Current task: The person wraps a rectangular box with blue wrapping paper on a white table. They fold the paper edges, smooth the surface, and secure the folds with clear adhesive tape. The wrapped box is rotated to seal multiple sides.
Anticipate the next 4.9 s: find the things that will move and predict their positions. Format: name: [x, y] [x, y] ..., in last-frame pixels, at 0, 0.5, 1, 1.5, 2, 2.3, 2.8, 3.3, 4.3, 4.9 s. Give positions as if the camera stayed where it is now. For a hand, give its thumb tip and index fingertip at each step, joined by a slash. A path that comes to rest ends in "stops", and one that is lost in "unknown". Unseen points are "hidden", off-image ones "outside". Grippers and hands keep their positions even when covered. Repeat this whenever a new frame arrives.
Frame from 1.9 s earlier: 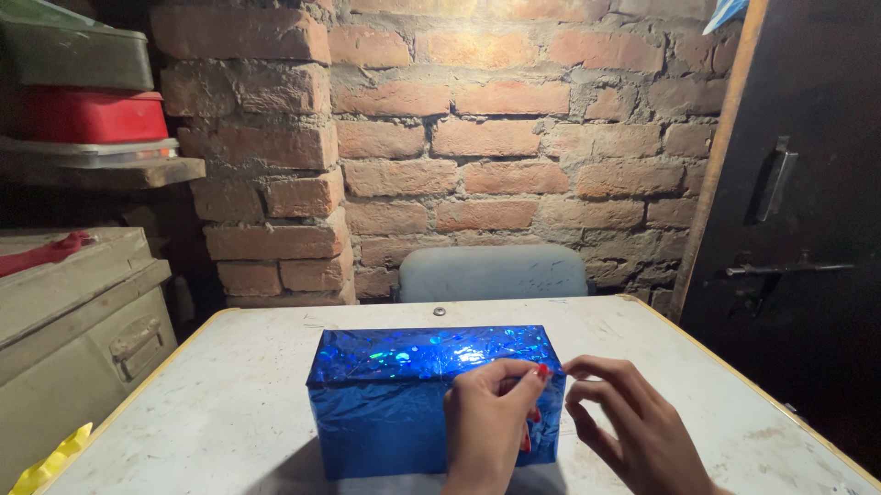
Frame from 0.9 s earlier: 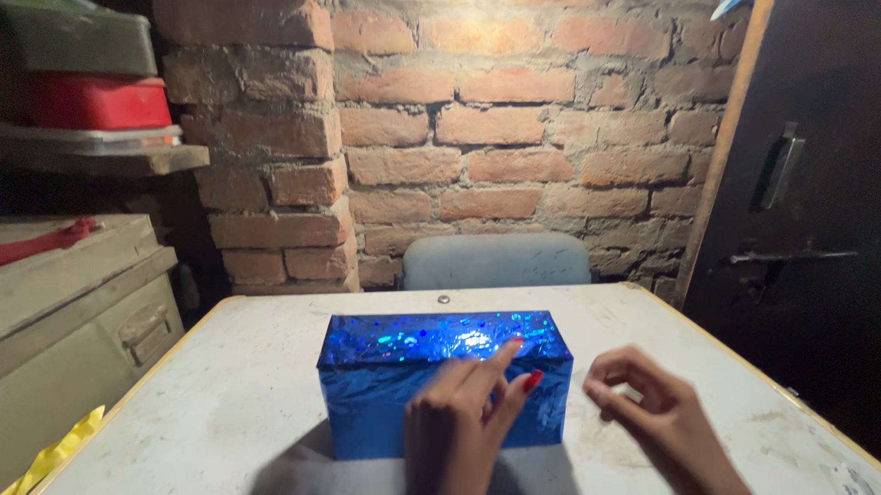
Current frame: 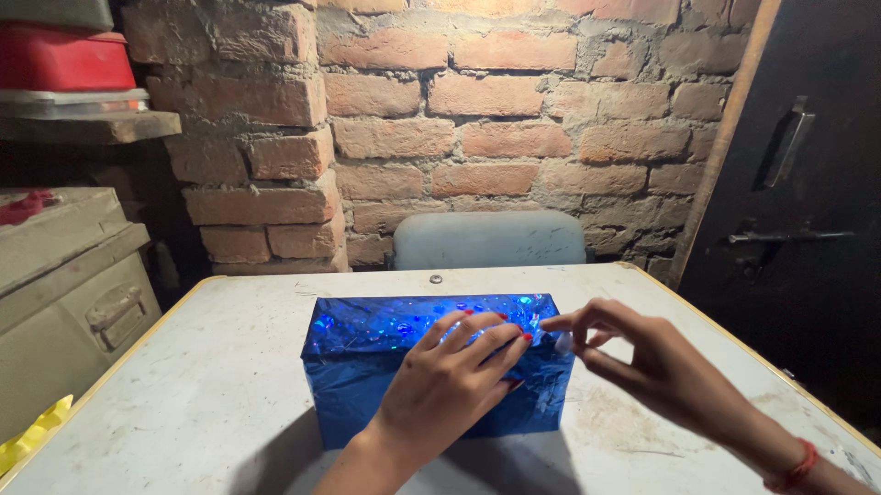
piece of clear adhesive tape: [564, 341] [556, 354] [549, 351] [534, 348] [539, 345] [526, 342] stops
left hand: [507, 385]/[523, 341] [502, 376]/[519, 348] [515, 396]/[527, 373] [521, 400]/[523, 366] [507, 398]/[526, 371] [507, 392]/[533, 363] [517, 390]/[532, 359] [523, 398]/[532, 357] [501, 395]/[521, 366] [494, 394]/[515, 364]
right hand: [577, 362]/[574, 348] [572, 386]/[565, 363] [561, 373]/[557, 349] [548, 356]/[537, 335] [555, 354]/[536, 340] [544, 356]/[531, 337] [542, 355]/[538, 339] [541, 356]/[540, 339] [529, 340]/[543, 328] [534, 340]/[546, 329]

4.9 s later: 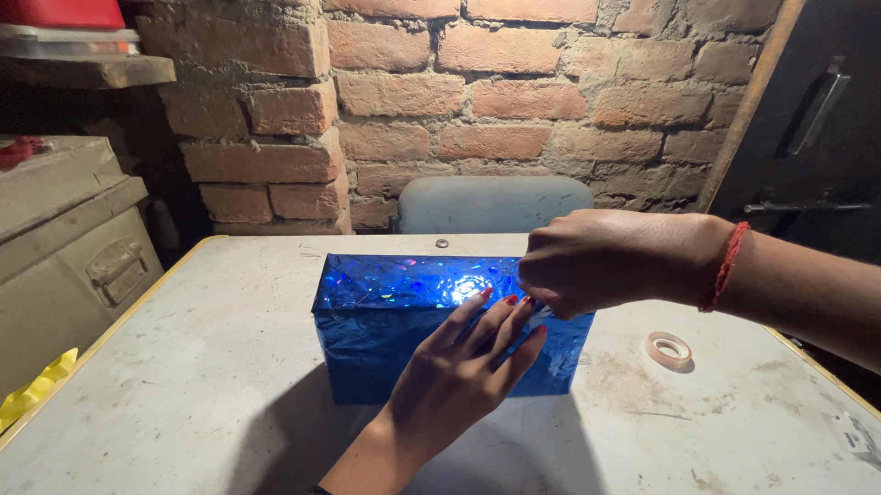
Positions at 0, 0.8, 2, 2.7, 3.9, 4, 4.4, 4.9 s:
left hand: [507, 355]/[530, 326] [516, 371]/[524, 323] [505, 345]/[526, 303] [507, 347]/[520, 313] [540, 331]/[536, 294] [543, 333]/[535, 299] [495, 338]/[484, 264] [472, 354]/[452, 267]
right hand: [550, 302]/[562, 292] [550, 295]/[561, 286] [546, 310]/[516, 293] [553, 300]/[551, 289] [589, 296]/[575, 280] [596, 305]/[581, 286] [576, 318]/[573, 292] [528, 335]/[548, 301]

